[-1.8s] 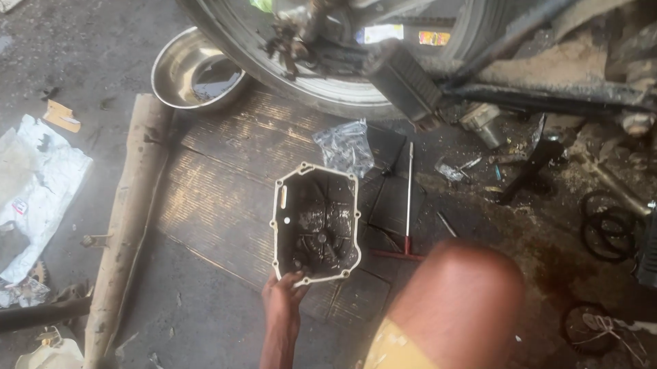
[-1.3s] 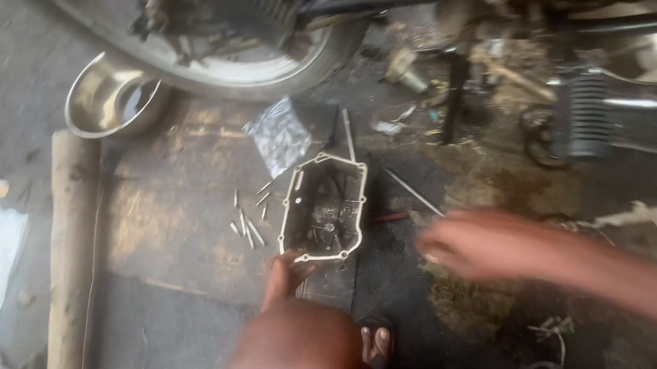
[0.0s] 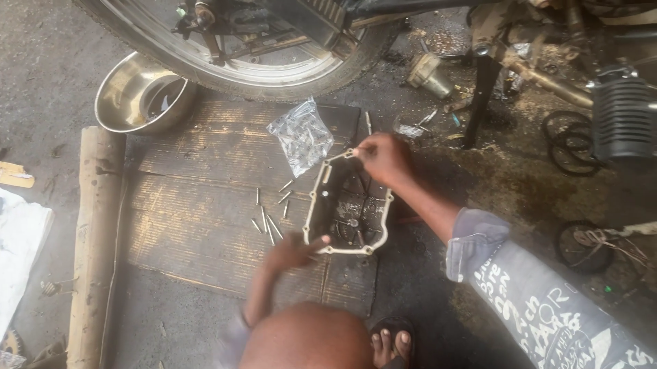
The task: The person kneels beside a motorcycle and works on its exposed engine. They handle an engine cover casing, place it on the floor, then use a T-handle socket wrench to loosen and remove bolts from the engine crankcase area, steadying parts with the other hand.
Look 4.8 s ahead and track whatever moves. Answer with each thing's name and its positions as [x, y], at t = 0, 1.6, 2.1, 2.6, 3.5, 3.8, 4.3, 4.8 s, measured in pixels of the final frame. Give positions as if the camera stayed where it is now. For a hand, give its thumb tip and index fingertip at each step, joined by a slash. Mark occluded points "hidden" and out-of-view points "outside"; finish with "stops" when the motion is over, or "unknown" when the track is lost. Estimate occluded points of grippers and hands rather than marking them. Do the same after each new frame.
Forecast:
grey metal engine cover: [350, 204] [330, 215] [330, 209] [349, 212] [374, 213] [420, 227] [480, 260] [550, 298]
left hand: [325, 239]/[312, 249] [356, 209]/[346, 176] [362, 205]/[351, 179] [346, 212]/[334, 174] [344, 196]/[338, 201] [650, 310]/[654, 302] outside [516, 252]/[511, 251]

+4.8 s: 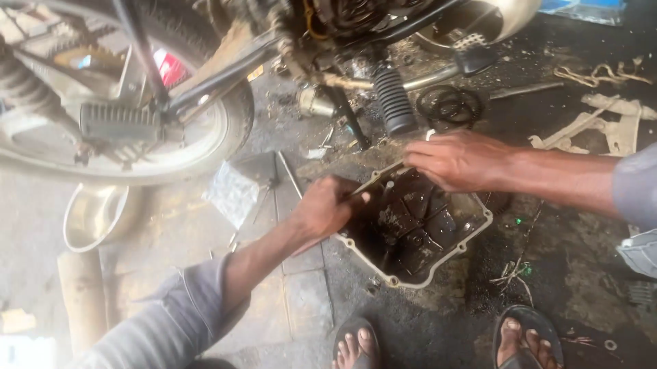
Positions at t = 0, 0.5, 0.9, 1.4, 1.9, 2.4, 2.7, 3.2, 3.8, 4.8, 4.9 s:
grey metal engine cover: [415, 223] [406, 227] [401, 226] [400, 226] [395, 231] [395, 231] [395, 230] [392, 221] [392, 223] hidden hidden
left hand: [360, 201]/[366, 202] [353, 203]/[355, 205] [352, 203]/[350, 211] [352, 203]/[351, 211] [346, 205]/[350, 207] stops
right hand: [432, 167]/[403, 163] [376, 175]/[371, 171] [369, 176]/[369, 181] [365, 176]/[358, 181] [369, 171]/[355, 182] [366, 170]/[351, 178] [367, 173]/[353, 180] [397, 160]/[380, 160] [415, 156]/[396, 149] [394, 157]/[371, 131] [397, 161]/[372, 134]

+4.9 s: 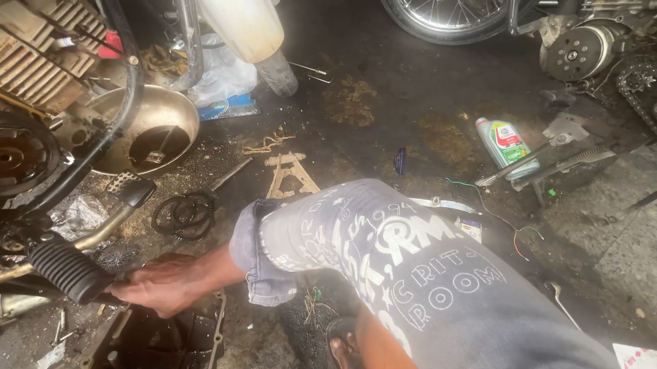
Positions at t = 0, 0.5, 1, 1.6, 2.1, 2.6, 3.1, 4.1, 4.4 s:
grey metal engine cover: hidden hidden [143, 357] outside outside [3, 257] [70, 211] [9, 234] outside
right hand: [160, 294]/[111, 293] [151, 297]/[136, 306] [141, 309]/[119, 319] [132, 342]/[102, 323] outside outside [48, 118]/[74, 126] [109, 175]/[127, 165] outside

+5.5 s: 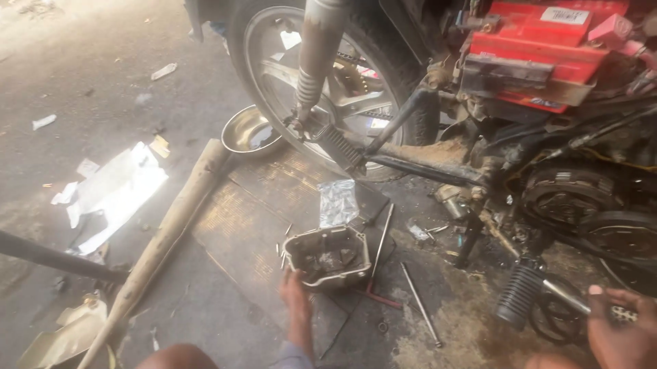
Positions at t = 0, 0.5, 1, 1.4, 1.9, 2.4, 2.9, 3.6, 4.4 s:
grey metal engine cover: [327, 257] hidden hidden hidden hidden hidden hidden [293, 257] [293, 257]
left hand: [299, 271]/[293, 266] [439, 263]/[434, 251] [481, 296]/[471, 281] [493, 294]/[471, 266] [490, 280]/[473, 264] [488, 263]/[457, 246] [473, 262]/[459, 250] [485, 277]/[470, 255] [483, 280]/[462, 256]
right hand: [599, 295]/[614, 304] [510, 294]/[522, 303] [514, 288]/[523, 300] [530, 278]/[534, 287] [562, 339]/[548, 348] [593, 357]/[603, 350] [591, 346]/[600, 339] [568, 333]/[572, 323] [600, 306]/[599, 303]

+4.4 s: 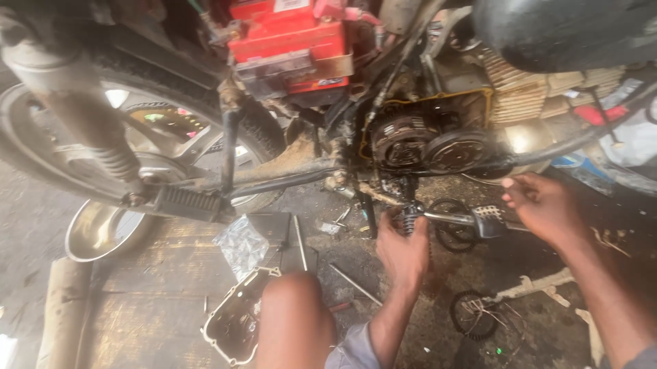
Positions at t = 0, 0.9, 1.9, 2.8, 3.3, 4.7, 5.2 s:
left hand: [419, 222]/[393, 211] [419, 219]/[397, 209] [424, 217]/[402, 211] [436, 215]/[404, 210] [388, 168]/[376, 164] [367, 125]/[361, 123] [365, 125]/[362, 125]
right hand: [508, 188]/[506, 186] [378, 165]/[377, 135] [375, 174]/[374, 134] [390, 190]/[390, 164] [468, 204]/[482, 181] [462, 194]/[474, 177] [460, 195]/[474, 176]

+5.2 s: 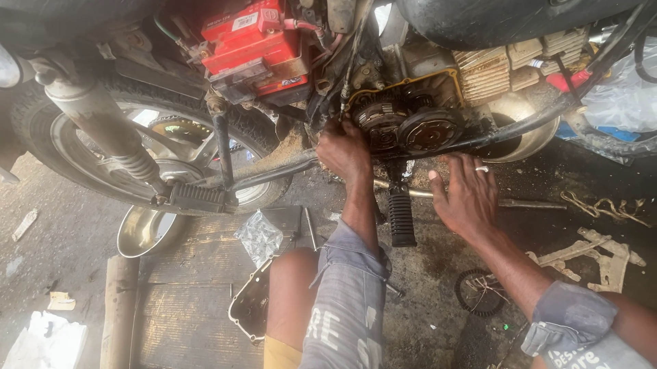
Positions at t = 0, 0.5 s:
left hand: [342, 122]/[340, 122] [352, 207]/[341, 185]

